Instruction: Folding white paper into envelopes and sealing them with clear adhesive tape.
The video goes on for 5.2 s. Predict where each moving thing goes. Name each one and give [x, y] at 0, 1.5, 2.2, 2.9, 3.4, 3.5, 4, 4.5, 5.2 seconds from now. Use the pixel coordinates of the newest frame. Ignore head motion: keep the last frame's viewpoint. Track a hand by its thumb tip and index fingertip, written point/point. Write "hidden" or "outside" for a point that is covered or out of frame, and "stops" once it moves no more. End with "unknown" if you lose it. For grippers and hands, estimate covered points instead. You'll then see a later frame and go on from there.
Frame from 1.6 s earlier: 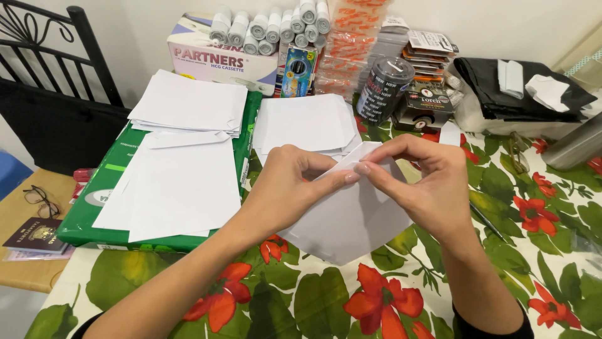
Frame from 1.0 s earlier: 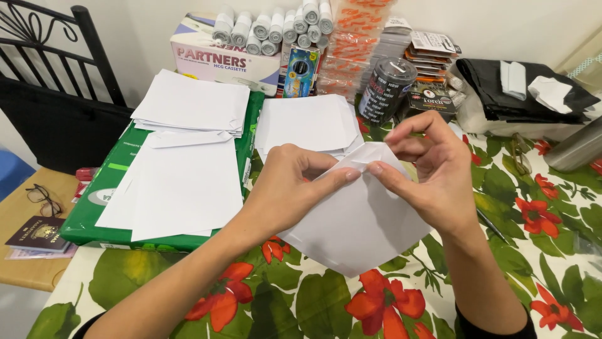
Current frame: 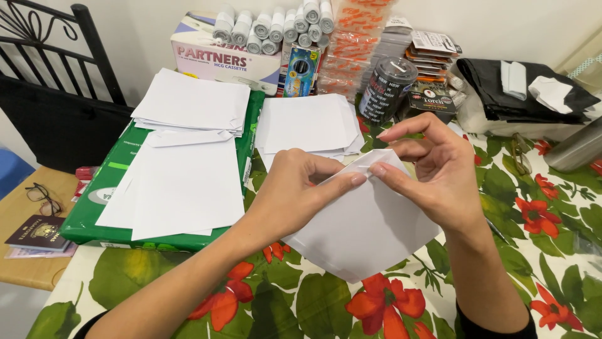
white paper envelope: [362, 220] [389, 185] [358, 195] [337, 237] [343, 241] stops
roll of clear tape: hidden hidden [429, 173] [415, 166] [369, 184] [371, 187] [369, 191] [381, 191] [371, 208]
left hand: [363, 173]/[340, 203] [342, 182]/[317, 195] [313, 163]/[316, 142] [310, 190]/[309, 164] [347, 167]/[348, 147] [350, 167]/[352, 154] [349, 161]/[347, 159] [364, 163]/[362, 161] [376, 150]/[377, 152]
right hand: [374, 166]/[385, 141] [412, 132]/[436, 102] [405, 141]/[398, 105] [415, 192]/[416, 176] [367, 227]/[373, 209] [365, 230]/[371, 212] [363, 230]/[373, 217] [358, 218]/[369, 206] [351, 215]/[360, 209]

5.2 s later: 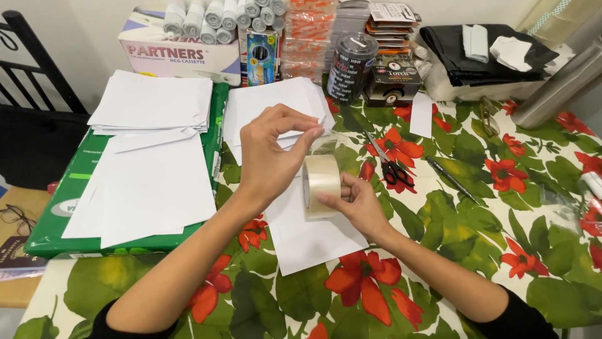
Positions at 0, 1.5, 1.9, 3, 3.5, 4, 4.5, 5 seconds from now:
black-handled scissors: [387, 163] [386, 162] [390, 163] [378, 151] stops
left hand: [320, 128]/[320, 130] [309, 149]/[328, 130] [307, 154]/[327, 129] [314, 157]/[335, 139] [314, 157]/[335, 141] [327, 151]/[333, 140] [328, 144]/[315, 109] [327, 140]/[310, 95]
right hand: [313, 196]/[322, 189] [401, 181]/[400, 170] [402, 185]/[406, 173] [417, 177]/[390, 142] [418, 176]/[393, 147] [417, 171]/[396, 147] [415, 180]/[394, 136] [416, 175]/[389, 141]

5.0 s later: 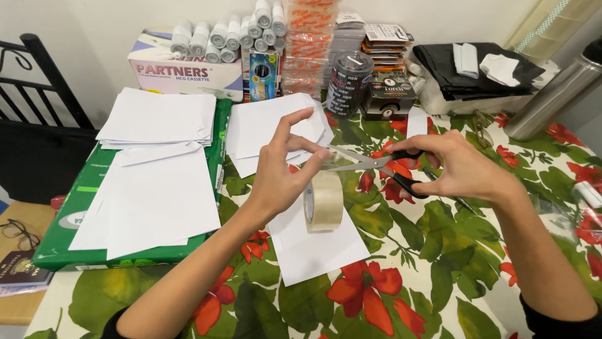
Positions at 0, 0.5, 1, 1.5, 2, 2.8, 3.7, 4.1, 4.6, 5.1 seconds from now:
black-handled scissors: [380, 163] [376, 163] [381, 166] [389, 166] [385, 154] [371, 168] [374, 172] [400, 140] [374, 184] [369, 188]
left hand: [329, 152]/[312, 111] [321, 150]/[312, 110] [324, 161]/[314, 108] [329, 165]/[312, 107] [327, 163]/[304, 103] [323, 155]/[304, 104] [340, 181]/[316, 109] [340, 193]/[312, 130] [331, 185]/[309, 133] [330, 186]/[306, 136]
right hand: [414, 185]/[388, 153] [410, 182]/[383, 157] [411, 180]/[389, 161] [411, 180]/[389, 164] [417, 179]/[388, 153] [406, 187]/[379, 163] [405, 184]/[383, 165] [428, 158]/[416, 137] [390, 200]/[390, 185] [388, 209]/[386, 198]

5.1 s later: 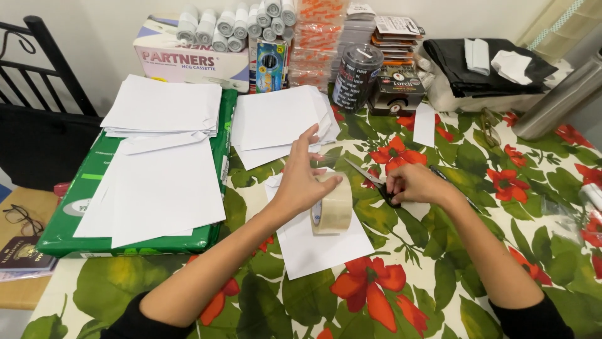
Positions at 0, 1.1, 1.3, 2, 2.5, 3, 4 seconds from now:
white paper envelope: [318, 228] [318, 228] [309, 220] [338, 211] stops
roll of clear tape: [331, 202] [384, 158] stops
black-handled scissors: [378, 183] [337, 179] stops
left hand: [338, 179]/[315, 127] [247, 177]/[256, 146] [239, 182]/[256, 150] [250, 200]/[270, 165] [277, 205]/[258, 163] [291, 205]/[274, 161] [294, 213]/[279, 164]
right hand: [394, 205]/[392, 194] [364, 191]/[366, 167] [312, 254]/[307, 209] [305, 187]/[305, 187] [321, 166]/[320, 169] [303, 181]/[304, 187] [298, 189]/[298, 191]

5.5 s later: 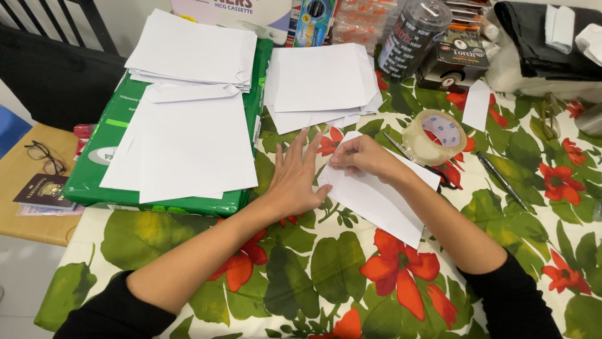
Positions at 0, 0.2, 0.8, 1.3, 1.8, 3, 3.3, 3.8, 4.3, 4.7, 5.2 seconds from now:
left hand: [330, 188]/[320, 134] [336, 188]/[319, 133] [332, 174]/[312, 132] [332, 175]/[312, 128] [327, 171]/[312, 126] [342, 183]/[335, 128] [339, 199]/[357, 157] [362, 219]/[364, 172] stops
right hand: [332, 162]/[330, 163] [332, 162]/[330, 163] [326, 173]/[332, 168] [327, 173]/[335, 163] [329, 162]/[349, 138] [356, 125]/[356, 125] [372, 118]/[371, 118] [346, 141]/[345, 144] [343, 143]/[344, 145] [340, 146]/[344, 145] [336, 156]/[345, 146]

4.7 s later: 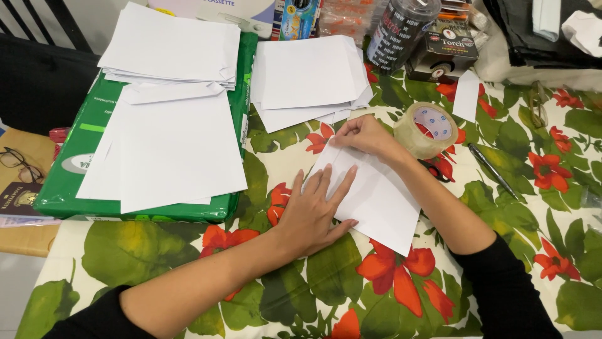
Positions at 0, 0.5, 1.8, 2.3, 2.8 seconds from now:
left hand: [356, 219]/[354, 169] [356, 219]/[354, 169] [356, 218]/[352, 168] [328, 172]/[330, 140] [310, 156]/[331, 138]
right hand: [332, 144]/[336, 142] [328, 154]/[337, 143] [335, 140]/[348, 115] [363, 104]/[341, 116] [341, 132]/[343, 131]

